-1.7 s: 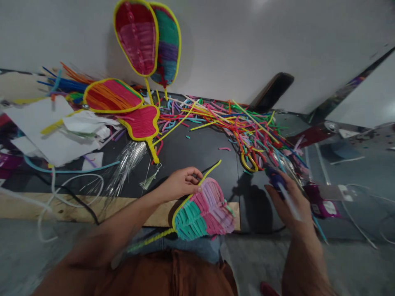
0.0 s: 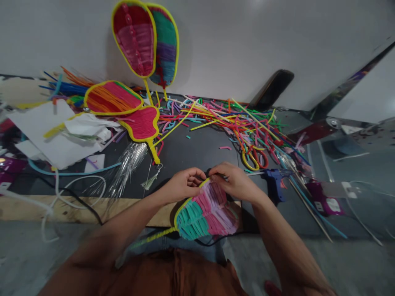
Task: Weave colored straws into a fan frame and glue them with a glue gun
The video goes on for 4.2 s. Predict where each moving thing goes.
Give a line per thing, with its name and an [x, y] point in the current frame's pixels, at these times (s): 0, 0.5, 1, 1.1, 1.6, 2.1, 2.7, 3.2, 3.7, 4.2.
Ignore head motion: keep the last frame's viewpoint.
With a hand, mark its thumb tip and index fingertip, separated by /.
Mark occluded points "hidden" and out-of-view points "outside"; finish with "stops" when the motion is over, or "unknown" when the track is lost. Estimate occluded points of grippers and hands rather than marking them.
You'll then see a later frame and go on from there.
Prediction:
pink and teal woven pipe cleaner fan: [206, 213] [203, 212] [204, 213] [204, 213] [200, 212] [201, 209] [200, 210] [199, 209] [197, 212] [198, 212]
left hand: [204, 194]/[204, 180] [205, 192]/[204, 180] [205, 192]/[204, 179] [207, 190]/[206, 179] [200, 188]/[203, 175] [195, 192]/[179, 156] [175, 178]/[179, 166] [186, 184]/[185, 188] [202, 183]/[207, 176] [197, 187]/[197, 175]
right hand: [214, 176]/[208, 179] [219, 183]/[210, 180] [217, 183]/[209, 181] [218, 183]/[208, 180] [215, 183]/[207, 177] [215, 185]/[207, 179] [218, 187]/[211, 180] [216, 186]/[208, 179] [211, 187]/[203, 181] [214, 187]/[207, 182]

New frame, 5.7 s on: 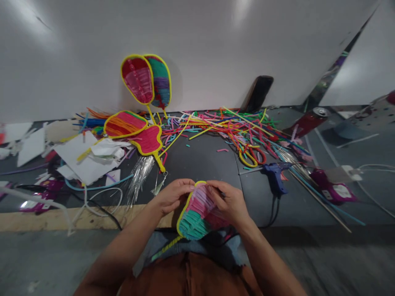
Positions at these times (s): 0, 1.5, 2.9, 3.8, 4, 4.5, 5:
blue hot glue gun: [274, 175] [291, 170] [253, 186] [276, 177] stops
left hand: [197, 190]/[196, 190] [199, 183]/[197, 181] [200, 186]/[199, 186] [199, 188]/[198, 187] [198, 189]/[198, 188] [199, 188]/[198, 185] [194, 185]/[194, 175]
right hand: [211, 188]/[205, 185] [286, 175]/[290, 166] [250, 194]/[246, 192] [210, 188]/[204, 187] [208, 189]/[204, 190] [205, 194]/[200, 191] [206, 193]/[201, 191]

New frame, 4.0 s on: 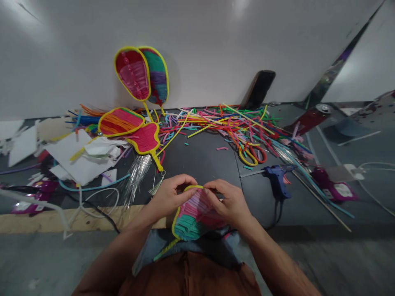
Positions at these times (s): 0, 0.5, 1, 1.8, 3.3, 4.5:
pink and teal woven pipe cleaner fan: [197, 215] [196, 215] [196, 214] [199, 212] [204, 208] [208, 213]
yellow border pipe cleaner: [194, 187] [192, 186] [194, 186] [198, 181] [202, 176] [209, 183]
left hand: [197, 190]/[197, 188] [198, 189]/[196, 186] [192, 186]/[192, 175] [193, 196]/[189, 180] [195, 194]/[194, 183] [200, 199]/[203, 191]
right hand: [207, 190]/[203, 191] [204, 195]/[199, 191] [205, 194]/[200, 192] [211, 191]/[207, 188] [217, 186]/[213, 187] [223, 181]/[217, 178]

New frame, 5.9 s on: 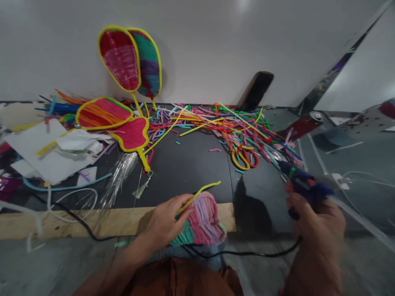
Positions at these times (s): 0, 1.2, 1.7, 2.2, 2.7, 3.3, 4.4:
pink and teal woven pipe cleaner fan: [199, 221] [196, 226] [197, 225] [197, 225] [194, 220] [191, 218] [190, 221]
blue hot glue gun: hidden [229, 208] [235, 208] hidden hidden [256, 191] [256, 185]
yellow border pipe cleaner: [202, 189] [201, 190] [202, 190] [203, 189] [196, 185] [191, 180] [186, 191]
left hand: [189, 207]/[192, 198] [188, 206]/[194, 200] [188, 207]/[191, 199] [190, 205]/[194, 203] [183, 206]/[192, 190] [182, 200]/[187, 179] [187, 202]/[192, 178]

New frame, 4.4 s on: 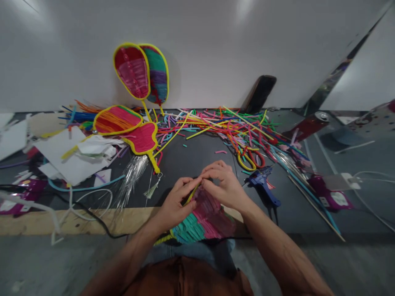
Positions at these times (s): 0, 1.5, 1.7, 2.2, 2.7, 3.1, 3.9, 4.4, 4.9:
pink and teal woven pipe cleaner fan: [200, 219] [199, 225] [198, 226] [196, 224] [195, 222] [194, 223] [193, 220] [194, 220] [191, 222]
yellow border pipe cleaner: [195, 190] [197, 202] [196, 202] [195, 198] [196, 192] [194, 191] [194, 190] [193, 189] [189, 191]
left hand: [196, 200]/[200, 178] [197, 200]/[189, 176] [198, 201]/[189, 176] [194, 202]/[188, 178] [192, 197]/[186, 175] [196, 197]/[188, 173] [195, 195]/[186, 172] [193, 195]/[183, 172] [194, 194]/[189, 166]
right hand: [205, 179]/[201, 182] [206, 198]/[200, 199] [203, 198]/[197, 200] [201, 199]/[198, 196] [201, 196]/[201, 192] [200, 194]/[199, 194] [203, 200]/[200, 197] [204, 202]/[202, 197] [201, 200]/[198, 197]

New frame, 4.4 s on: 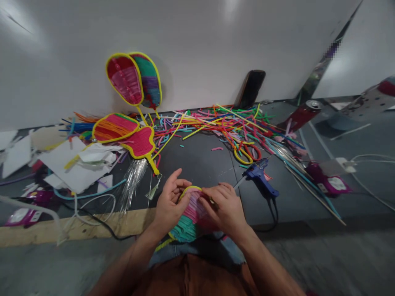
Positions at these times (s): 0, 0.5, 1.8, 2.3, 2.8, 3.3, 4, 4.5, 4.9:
yellow border pipe cleaner: [191, 187] [187, 189] [184, 180] stops
left hand: [191, 193]/[180, 171] [192, 192]/[186, 165] [191, 188]/[199, 164] [193, 187]/[199, 163] [194, 185]/[201, 167] [176, 202]/[173, 169] [173, 197]/[171, 176] [179, 198]/[180, 177] [175, 191]/[179, 175]
right hand: [202, 198]/[200, 193] [199, 197]/[196, 194] [195, 191]/[194, 189] [198, 192]/[198, 189] [200, 192]/[199, 189] [202, 193]/[200, 191] [203, 194]/[202, 192] stops

